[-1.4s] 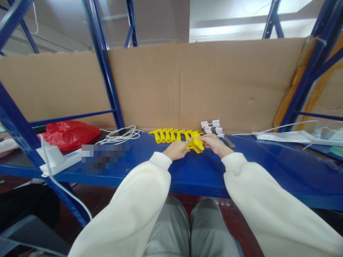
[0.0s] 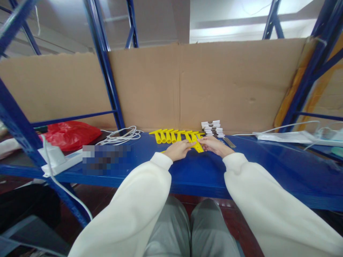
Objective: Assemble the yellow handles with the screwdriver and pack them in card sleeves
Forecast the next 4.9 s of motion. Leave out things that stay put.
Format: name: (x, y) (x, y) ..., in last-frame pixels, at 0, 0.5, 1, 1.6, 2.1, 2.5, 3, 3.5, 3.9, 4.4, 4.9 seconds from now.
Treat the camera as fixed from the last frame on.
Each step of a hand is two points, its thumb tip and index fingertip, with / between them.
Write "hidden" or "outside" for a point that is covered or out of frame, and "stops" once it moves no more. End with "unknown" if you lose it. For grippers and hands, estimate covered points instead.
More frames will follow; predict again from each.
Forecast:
metal scraper blade: hidden hidden hidden hidden (197, 140) (197, 139) (197, 140) (199, 140) (200, 143) (202, 143) (204, 144)
right hand: (194, 141)/(199, 142) (196, 146)/(199, 143) (195, 145)/(198, 144) (194, 144)/(198, 143) (195, 148)/(198, 146) (193, 148)/(198, 145) (193, 148)/(198, 146) (195, 150)/(199, 146) (195, 146)/(199, 145) (197, 146)/(199, 144) (220, 140)/(218, 140)

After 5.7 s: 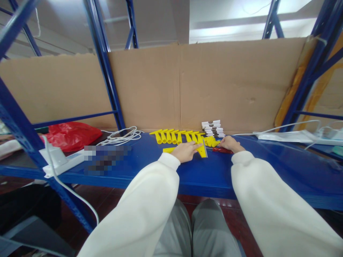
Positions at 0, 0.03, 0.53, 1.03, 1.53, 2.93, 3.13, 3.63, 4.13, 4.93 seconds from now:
left hand: (195, 150)/(202, 144) (195, 150)/(202, 144) (197, 152)/(203, 147) (196, 153)/(203, 149) (196, 153)/(203, 150) (196, 153)/(203, 149) (196, 152)/(202, 148) (194, 149)/(200, 144) (192, 148)/(197, 139) (189, 144)/(195, 140)
right hand: (216, 146)/(219, 146) (216, 145)/(219, 146) (215, 146)/(220, 144) (207, 141)/(209, 142) (201, 145)/(203, 146) (201, 145)/(201, 146) (200, 145)/(200, 146) (200, 140)/(201, 138) (197, 144)/(199, 142) (195, 142)/(197, 142)

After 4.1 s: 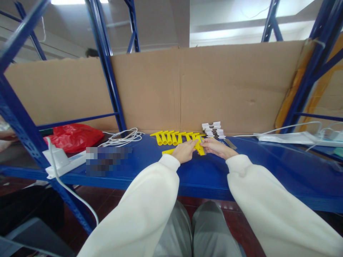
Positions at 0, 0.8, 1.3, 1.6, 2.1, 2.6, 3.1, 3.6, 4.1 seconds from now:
yellow scraper handle: (198, 147) (197, 147) (197, 146) (193, 143) (185, 143) (184, 144) (184, 143) (182, 140) (165, 135)
left hand: (192, 149)/(198, 141) (189, 146)/(195, 141) (189, 146)/(195, 141) (188, 143)/(194, 136) (187, 143)/(192, 136) (187, 143)/(193, 136) (188, 143)/(194, 136) (186, 136)/(190, 129) (166, 125)/(165, 129)
right hand: (197, 145)/(200, 144) (196, 144)/(197, 143) (195, 144)/(198, 143) (208, 136)/(207, 138) (227, 145)/(225, 146) (225, 145)/(223, 147) (225, 145)/(223, 147) (225, 145)/(224, 144) (223, 140)/(223, 139)

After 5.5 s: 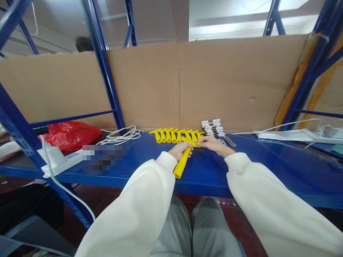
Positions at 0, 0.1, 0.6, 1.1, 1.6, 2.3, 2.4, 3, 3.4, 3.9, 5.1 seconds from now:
yellow scraper handle: (185, 155) (185, 155) (185, 155) (185, 154) (185, 154) (181, 152) (180, 151) (178, 151) (178, 152) stops
red-handled screwdriver: (214, 149) (214, 149) (214, 149) (214, 149) (214, 149) (214, 149) (214, 149) (211, 148) (211, 140) stops
left hand: (193, 147)/(194, 145) (193, 147)/(194, 145) (194, 147)/(195, 145) (195, 144)/(194, 143) (195, 144)/(193, 142) (188, 141)/(185, 139) (186, 141)/(184, 139) (183, 141)/(181, 139) (183, 141)/(182, 139) (183, 142)/(183, 140) (182, 146)/(183, 143)
right hand: (197, 144)/(197, 145) (197, 145)/(197, 145) (195, 145)/(198, 145) (195, 142)/(196, 141) (195, 140)/(197, 141) (213, 142)/(217, 144) (214, 147)/(219, 149) (215, 151)/(218, 148) (216, 144)/(221, 140) (216, 144)/(221, 141) (217, 140)/(216, 139)

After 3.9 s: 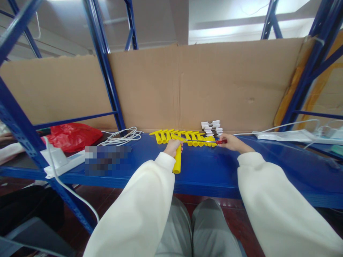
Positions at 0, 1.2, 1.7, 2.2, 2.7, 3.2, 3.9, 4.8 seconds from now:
left hand: (183, 143)/(183, 141) (183, 147)/(183, 144) (183, 148)/(184, 145) (183, 149)/(184, 148) stops
right hand: (216, 145)/(220, 142) (217, 140)/(216, 140) (217, 142)/(216, 142) (217, 144)/(217, 144) (219, 139)/(218, 139) (218, 139)/(217, 140) (216, 145)/(217, 145) (214, 147)/(216, 148)

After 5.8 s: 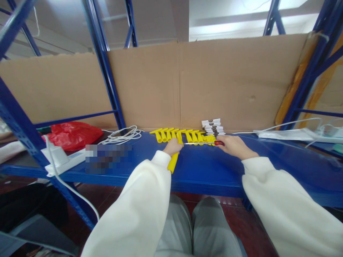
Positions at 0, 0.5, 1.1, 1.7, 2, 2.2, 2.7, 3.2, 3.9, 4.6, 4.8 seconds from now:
yellow scraper handle: (175, 153) (175, 154) (176, 154) (176, 154) (175, 154) (175, 154) (175, 155) (176, 154) (176, 154) (168, 155) (166, 155)
left hand: (181, 147)/(183, 147) (181, 146)/(182, 148) (181, 147)/(183, 149) (181, 147)/(184, 148) (181, 147)/(183, 148) (180, 147)/(182, 148) (181, 146)/(183, 148) (182, 147)/(184, 148) (182, 148)/(182, 147) (177, 143)/(176, 144) (176, 142)/(175, 143)

